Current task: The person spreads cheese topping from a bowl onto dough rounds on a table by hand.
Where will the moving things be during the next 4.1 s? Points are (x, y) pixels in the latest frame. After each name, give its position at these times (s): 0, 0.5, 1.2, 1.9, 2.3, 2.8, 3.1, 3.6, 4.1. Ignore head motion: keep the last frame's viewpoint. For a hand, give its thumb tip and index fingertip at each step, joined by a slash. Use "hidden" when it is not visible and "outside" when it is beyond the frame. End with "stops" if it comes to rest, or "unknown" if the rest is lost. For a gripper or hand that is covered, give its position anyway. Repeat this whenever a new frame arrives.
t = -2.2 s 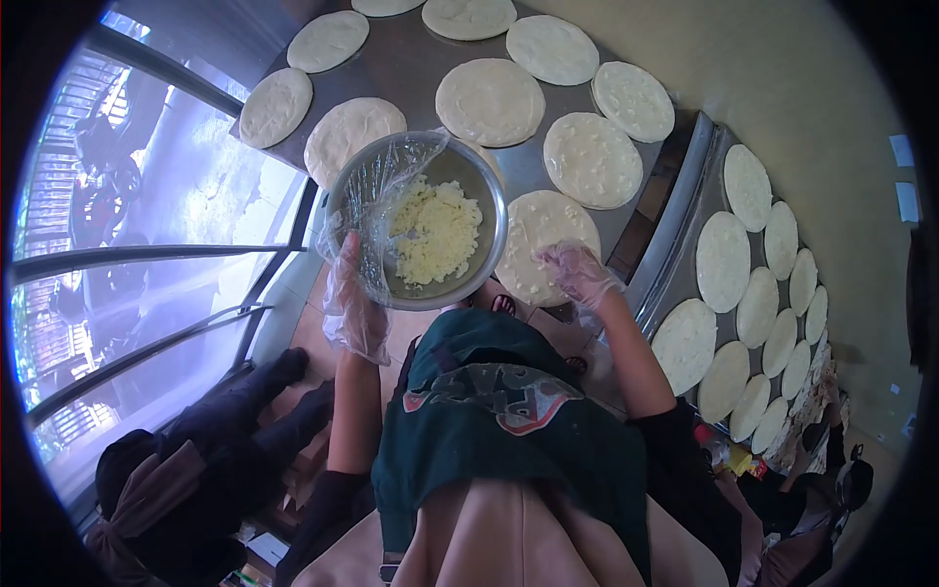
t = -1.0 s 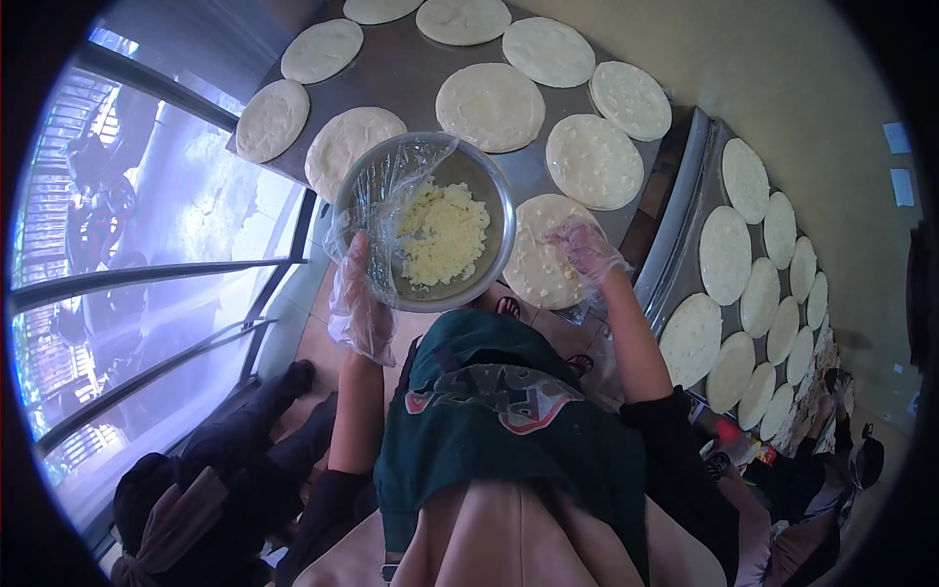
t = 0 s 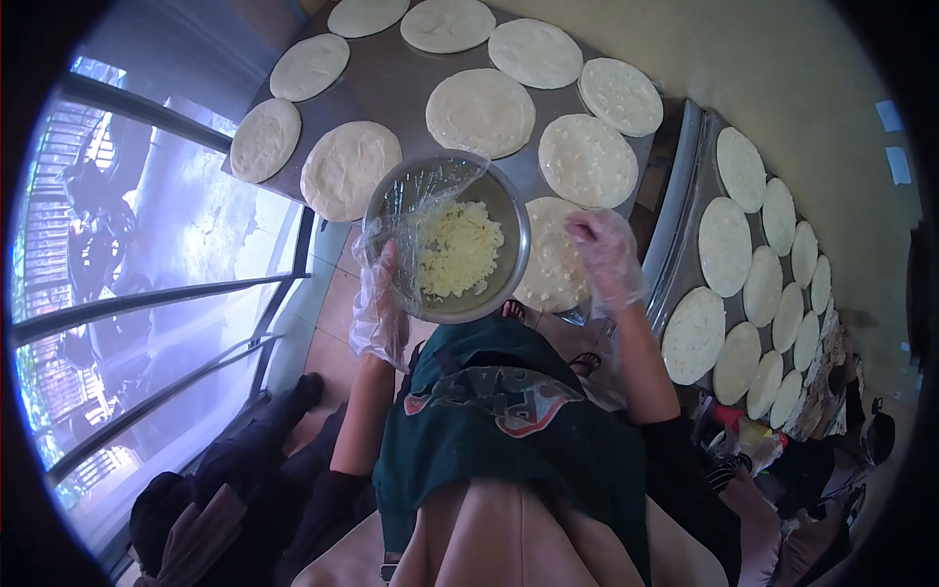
steel bowl of cheese with plastic wrap: (448, 236) (466, 254) (459, 233) (423, 213) (410, 217) (458, 239) (471, 229) (483, 198) (426, 110)
left hand: (381, 247)/(390, 235) (397, 251)/(409, 241) (397, 233)/(400, 219) (357, 219)/(372, 208) (346, 224)/(357, 211) (396, 233)/(405, 222) (410, 227)/(414, 219) (423, 191)/(426, 188) (365, 114)/(379, 112)
right hand: (575, 233)/(574, 229) (471, 324)/(456, 316) (609, 253)/(605, 245) (575, 212)/(570, 211) (552, 200)/(546, 197) (459, 302)/(445, 298) (477, 304)/(460, 295) (487, 214)/(468, 216) (518, 47)/(505, 51)

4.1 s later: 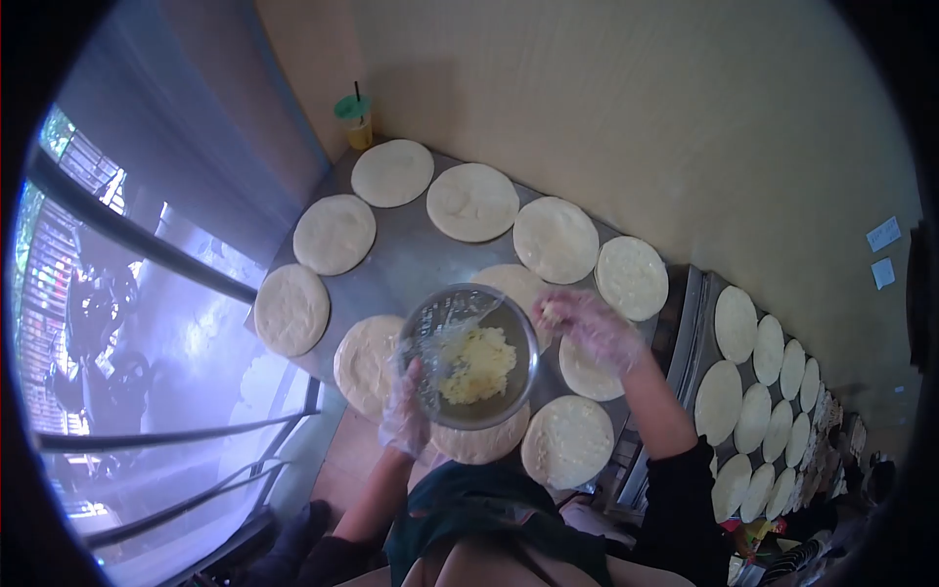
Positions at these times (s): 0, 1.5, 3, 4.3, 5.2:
steel bowl of cheese with plastic wrap: (468, 357) (410, 347) (435, 363) (439, 346) (436, 341)
left hand: (413, 364)/(420, 346) (359, 370)/(370, 359) (382, 384)/(389, 370) (386, 366)/(395, 353) (383, 358)/(393, 347)
right hand: (559, 306)/(544, 301) (525, 212)/(529, 211) (550, 257)/(549, 256) (594, 232)/(592, 233) (568, 201)/(565, 200)

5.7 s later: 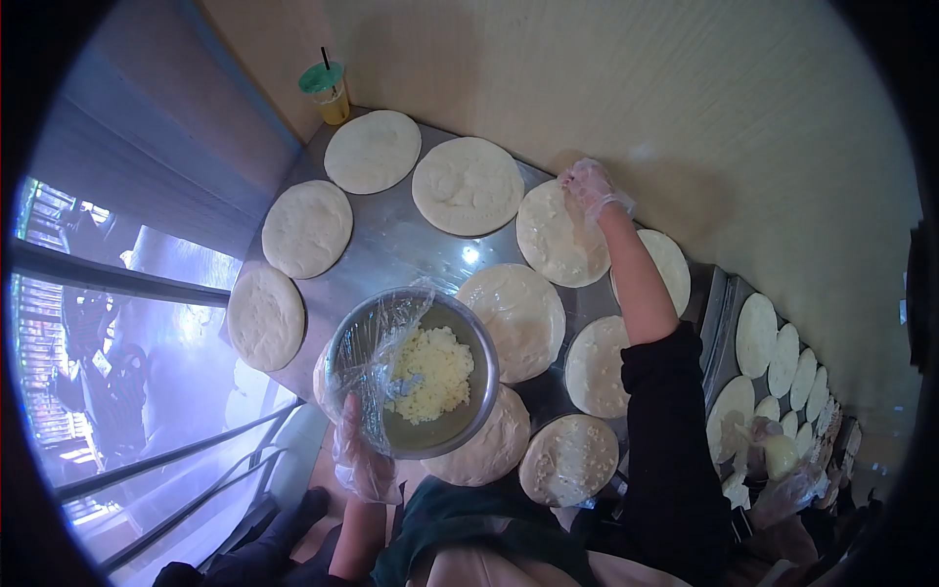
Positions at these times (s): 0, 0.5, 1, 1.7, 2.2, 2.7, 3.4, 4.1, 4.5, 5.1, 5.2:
steel bowl of cheese with plastic wrap: (416, 375) (415, 375) (419, 380) (422, 386) (422, 383) (425, 384) (443, 397) (440, 378) (415, 375) stops
right hand: (565, 179)/(562, 180) (586, 199)/(589, 200) (591, 211)/(592, 214) (578, 231)/(577, 230) (561, 230)/(560, 228) (543, 271)/(537, 272) (465, 456)/(446, 443) (536, 321)/(513, 309) (580, 213)/(577, 209) (598, 201)/(593, 197) (596, 201)/(591, 196)

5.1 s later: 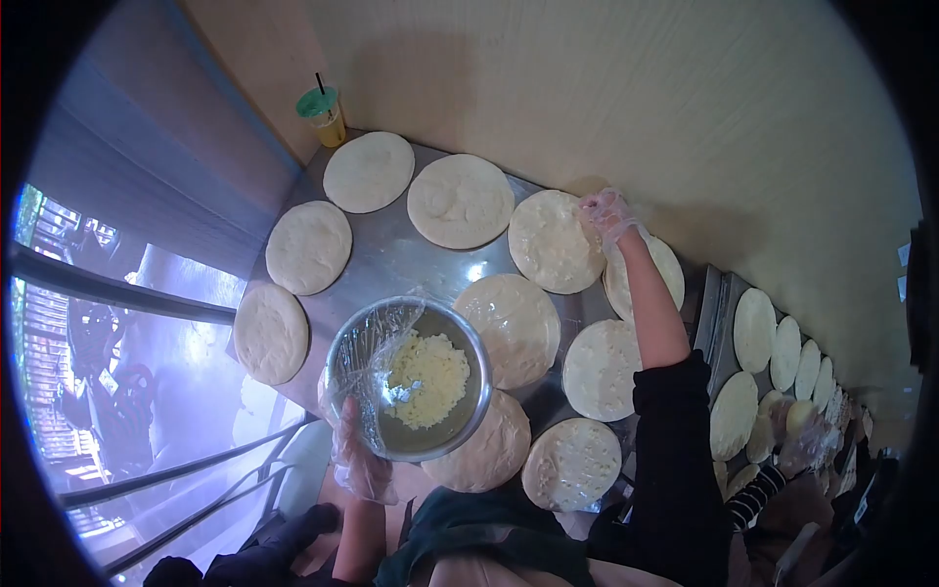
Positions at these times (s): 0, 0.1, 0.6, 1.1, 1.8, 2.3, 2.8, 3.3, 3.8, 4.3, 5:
steel bowl of cheese with plastic wrap: (409, 379) (407, 378) (399, 376) (390, 376) (373, 394) (368, 409) (371, 416) (388, 433) (412, 503) (454, 546) (432, 546)
left hand: (345, 404)/(363, 390) (344, 403)/(362, 389) (339, 402)/(353, 387) (330, 405)/(345, 389) (314, 425)/(325, 411) (309, 435)/(323, 421) (311, 440)/(327, 423) (328, 452)/(337, 428) (354, 518)/(365, 497) (398, 561)/(404, 536) (380, 564)/(390, 540)
right hand: (587, 208)/(582, 205) (585, 208)/(580, 204) (556, 202)/(556, 198) (535, 196)/(534, 195) (547, 237)/(548, 234) (577, 241)/(575, 240) (589, 245)/(586, 241) (415, 453)/(408, 439) (391, 534)/(384, 522) (434, 576)/(425, 569) (451, 576)/(432, 567)

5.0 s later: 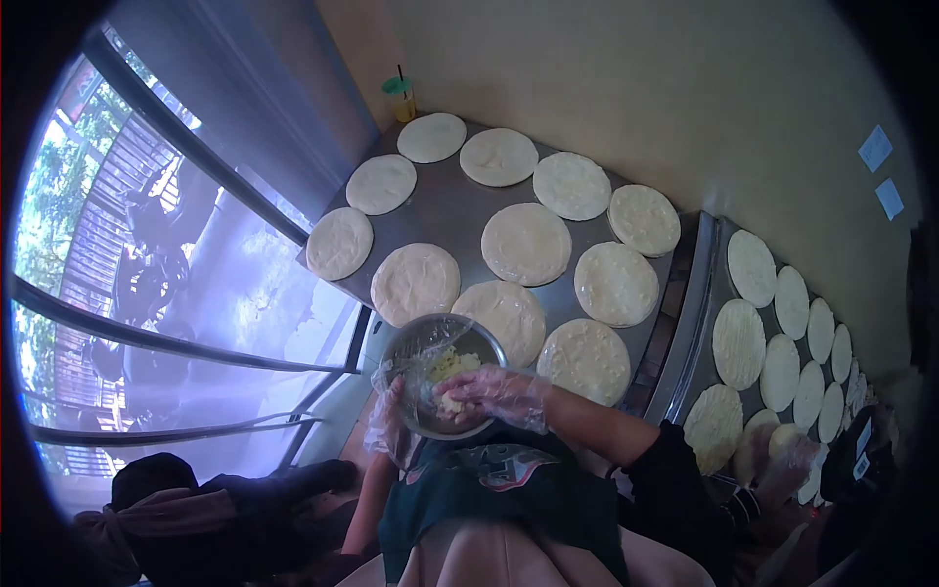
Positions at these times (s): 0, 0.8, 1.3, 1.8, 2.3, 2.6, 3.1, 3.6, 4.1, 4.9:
steel bowl of cheese with plastic wrap: (445, 376) (391, 300) (380, 269) (373, 270) (372, 278) (376, 282) (389, 285) (397, 287) (404, 282) (403, 276)
left hand: (394, 378)/(408, 372) (348, 304)/(366, 308) (337, 270)/(352, 275) (328, 272)/(344, 275) (328, 284)/(343, 282) (331, 286)/(346, 285) (343, 288)/(359, 287) (351, 291)/(369, 289) (357, 285)/(374, 286) (360, 278)/(375, 282)
right hand: (456, 392)/(441, 392) (531, 206)/(530, 206) (514, 209)/(513, 212) (498, 222)/(500, 224) (496, 238)/(493, 239) (502, 253)/(502, 257) (525, 273)/(525, 268) (544, 261)/(546, 264) (559, 251)/(562, 252) (550, 210)/(553, 212)

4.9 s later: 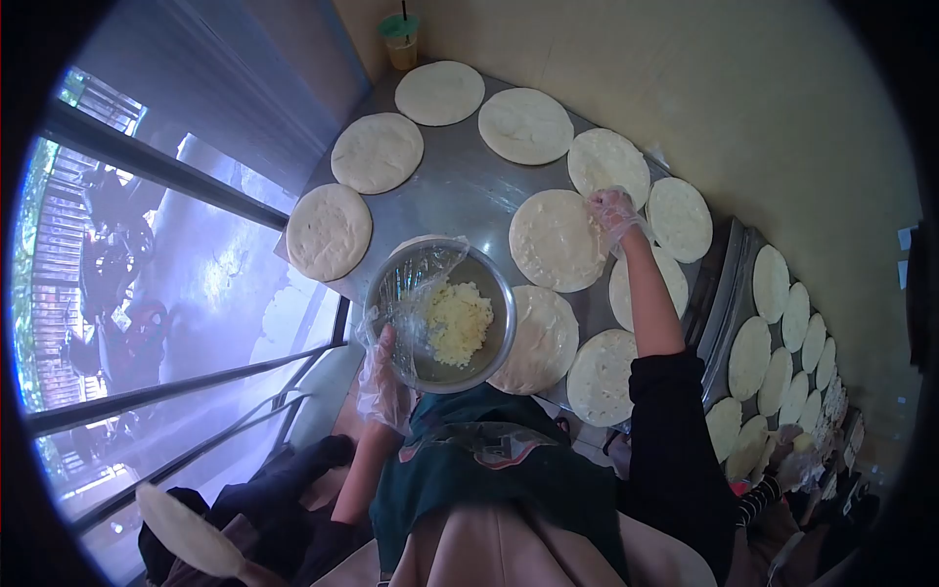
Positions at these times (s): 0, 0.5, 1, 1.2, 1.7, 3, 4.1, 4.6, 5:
steel bowl of cheese with plastic wrap: (440, 316) (434, 317) (464, 318) (474, 321) (499, 334) (487, 337) (477, 346) stops
left hand: (386, 329)/(398, 317) (380, 335)/(392, 325) (405, 327)/(415, 317) (416, 327)/(426, 316) (445, 329)/(446, 322) (437, 346)/(442, 331) (426, 359)/(432, 341) (424, 361)/(437, 353) (417, 363)/(425, 352)
right hand: (589, 203)/(590, 202) (562, 186)/(556, 189) (579, 213)/(574, 213) (576, 226)/(574, 224) (518, 365)/(516, 358) (574, 206)/(570, 208) (552, 245)/(553, 242) (561, 251)/(567, 249) (588, 257)/(583, 253)

